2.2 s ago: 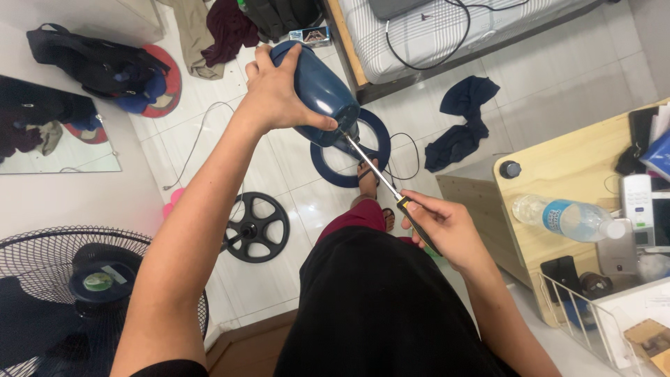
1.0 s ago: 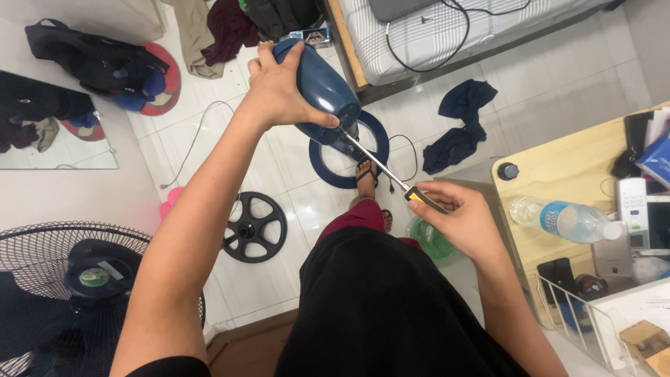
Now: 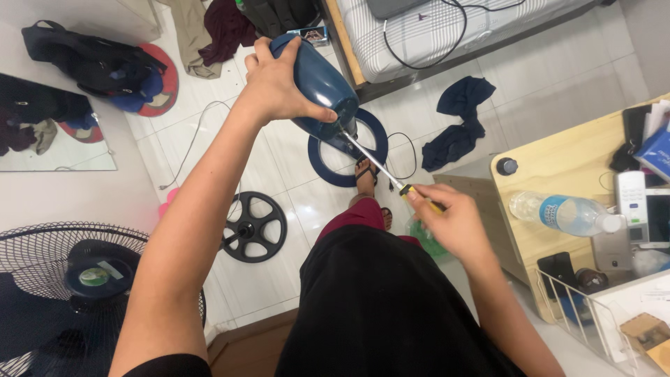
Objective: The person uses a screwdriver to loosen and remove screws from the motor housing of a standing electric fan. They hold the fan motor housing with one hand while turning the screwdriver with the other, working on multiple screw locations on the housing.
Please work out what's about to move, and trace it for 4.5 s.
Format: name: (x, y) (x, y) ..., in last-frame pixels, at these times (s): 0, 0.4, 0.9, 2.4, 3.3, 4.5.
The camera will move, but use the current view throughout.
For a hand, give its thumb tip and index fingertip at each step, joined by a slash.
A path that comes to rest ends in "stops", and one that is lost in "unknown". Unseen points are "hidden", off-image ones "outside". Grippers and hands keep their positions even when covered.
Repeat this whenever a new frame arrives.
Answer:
yellow and black screwdriver: (401, 187) (393, 194) (383, 196) (379, 194) (381, 187) (356, 130)
left hand: (329, 127)/(293, 44) (329, 124)/(294, 41) (328, 123)/(294, 39) (326, 119)/(292, 35) (324, 121)/(292, 34) (339, 118)/(297, 42)
right hand: (412, 195)/(411, 189) (405, 202)/(398, 197) (398, 205)/(390, 203) (394, 199)/(378, 206) (391, 188)/(379, 205) (346, 133)/(353, 123)

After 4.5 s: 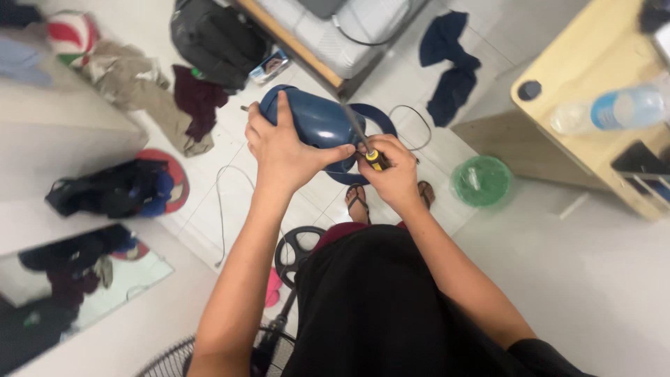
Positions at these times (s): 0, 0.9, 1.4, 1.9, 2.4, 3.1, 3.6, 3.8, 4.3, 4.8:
yellow and black screwdriver: (370, 153) (357, 142) (357, 130) (356, 118) (366, 111) (373, 134) (361, 121) (363, 132) (377, 131) (376, 144)
blue standing fan with bare motor housing: (314, 120) (316, 111) (307, 109) (300, 108) (303, 114) (305, 112) (316, 109) (314, 109) (327, 119) (322, 122)
left hand: (349, 153)/(277, 97) (323, 148)/(283, 78) (314, 135)/(271, 74) (315, 137)/(261, 80) (321, 137)/(256, 89) (326, 139)/(260, 91) (331, 132)/(274, 84) (328, 137)/(272, 86) (338, 147)/(293, 86) (350, 150)/(286, 87)
right hand: (360, 160)/(363, 148) (362, 153)/(366, 141) (363, 137)/(366, 129) (360, 133)/(364, 127) (369, 139)/(365, 130) (375, 140)/(376, 129) (367, 133)/(371, 128) (379, 139)/(377, 128) (373, 144)/(380, 140) (355, 157)/(362, 139)

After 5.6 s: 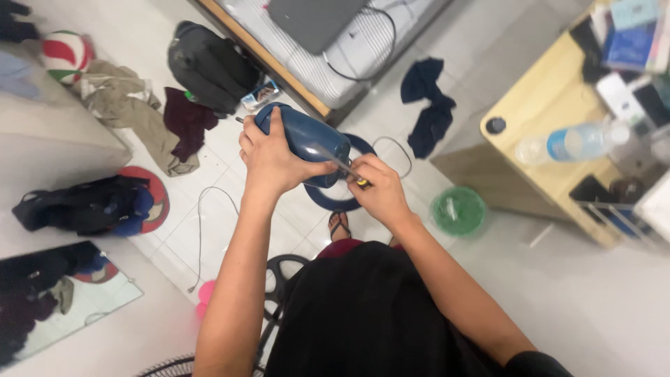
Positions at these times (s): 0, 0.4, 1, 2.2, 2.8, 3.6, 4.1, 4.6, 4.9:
yellow and black screwdriver: (353, 174) (362, 162) (360, 164) (369, 151) (367, 141) (402, 185) (398, 189) stops
blue standing fan with bare motor housing: (307, 141) (303, 134) (309, 135) (313, 128) stops
left hand: (333, 171)/(271, 109) (329, 166)/(266, 105) (331, 169)/(272, 102) (339, 158)/(276, 98) (339, 161)/(276, 101) (342, 155)/(279, 94) stops
right hand: (350, 181)/(354, 176) (337, 172)/(342, 170) (341, 176)/(352, 174) (346, 160)/(349, 155) (341, 157)/(353, 154) (405, 203)/(398, 174) (404, 209)/(391, 181) stops

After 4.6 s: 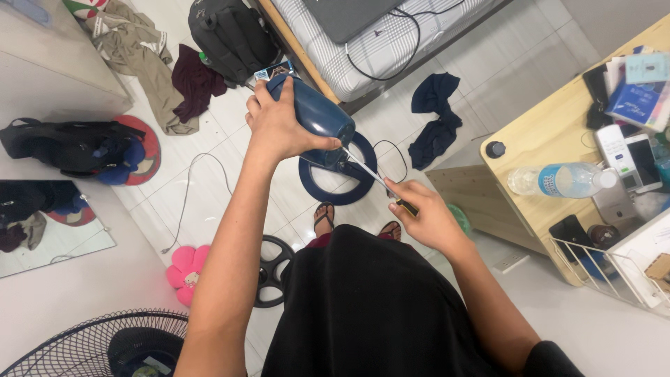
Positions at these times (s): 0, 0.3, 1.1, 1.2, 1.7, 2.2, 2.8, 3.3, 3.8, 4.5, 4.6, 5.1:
yellow and black screwdriver: (387, 188) (388, 191) (396, 201) (397, 202) (394, 205) (396, 201) (402, 184) (392, 191) (387, 205) (393, 202) (395, 199) (389, 203)
blue standing fan with bare motor housing: (315, 118) (314, 119) (314, 115) (312, 116) (303, 116) (291, 126) (291, 126) (291, 126) (301, 127) stops
left hand: (336, 150)/(286, 82) (336, 150)/(285, 81) (331, 153)/(289, 82) (329, 154)/(285, 82) (313, 129)/(270, 81) (340, 188)/(349, 182) (359, 157)/(364, 156) (249, 71)/(219, 56) (305, 96)/(279, 75) stops
right hand: (390, 207)/(382, 179) (390, 206)/(382, 180) (404, 195)/(381, 195) (403, 194)/(380, 193) (390, 194)/(381, 191) (391, 189)/(383, 192) (431, 216)/(432, 188) (416, 218)/(421, 191) (408, 222)/(401, 209) (409, 224)/(411, 206) (412, 218)/(412, 201) (409, 211)/(398, 216)

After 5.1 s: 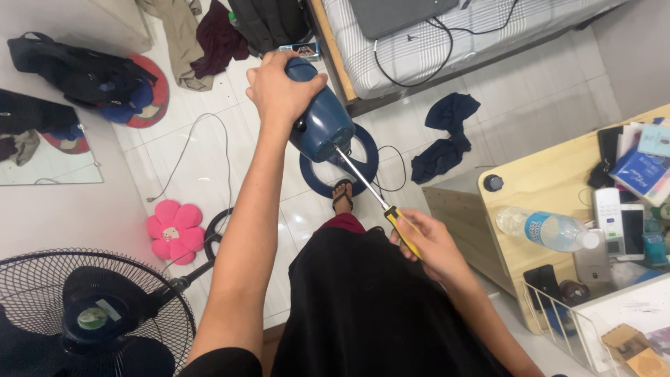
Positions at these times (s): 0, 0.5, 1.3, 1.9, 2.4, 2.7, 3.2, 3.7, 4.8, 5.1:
right hand: (403, 219)/(391, 222) (402, 220)/(401, 212) (400, 215)/(387, 229) (396, 219)/(390, 219) (397, 221)/(388, 225) (398, 223)/(388, 227) (399, 222)/(389, 224) (401, 224)/(392, 224) stops

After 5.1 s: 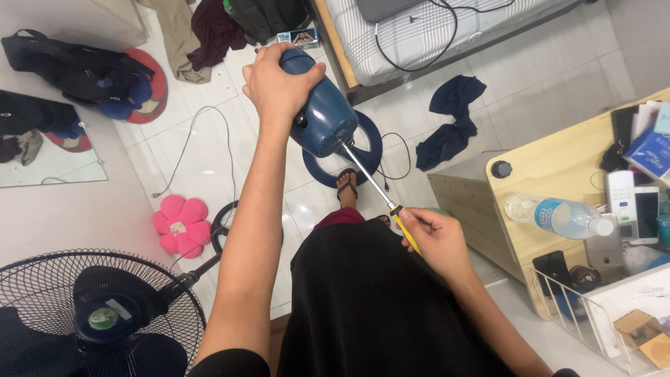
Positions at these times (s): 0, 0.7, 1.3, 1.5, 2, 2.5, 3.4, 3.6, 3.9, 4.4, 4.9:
yellow and black screwdriver: (389, 204) (388, 204) (388, 204) (387, 204) (389, 204) (395, 204) (391, 212) (391, 213) (394, 213) (409, 220) (409, 222)
blue standing fan with bare motor housing: (319, 106) (319, 105) (318, 105) (317, 105) (317, 106) (321, 104) (305, 100) stops
left hand: (321, 71)/(293, 50) (320, 71)/(293, 49) (320, 71)/(293, 50) (320, 72)/(293, 50) (319, 71)/(294, 49) (321, 71)/(294, 50) (299, 159)/(322, 157) (327, 160)/(346, 155) (338, 150)/(344, 145) (351, 157)/(358, 152) (347, 159)/(354, 156)
right hand: (404, 216)/(398, 213) (402, 216)/(396, 213) (402, 216)/(397, 213) (402, 216)/(396, 214) (396, 221)/(398, 203) (410, 208)/(393, 212) (408, 217)/(387, 219) (406, 218)/(386, 219) (406, 215)/(387, 215) (424, 233)/(409, 222) (418, 242)/(413, 222)

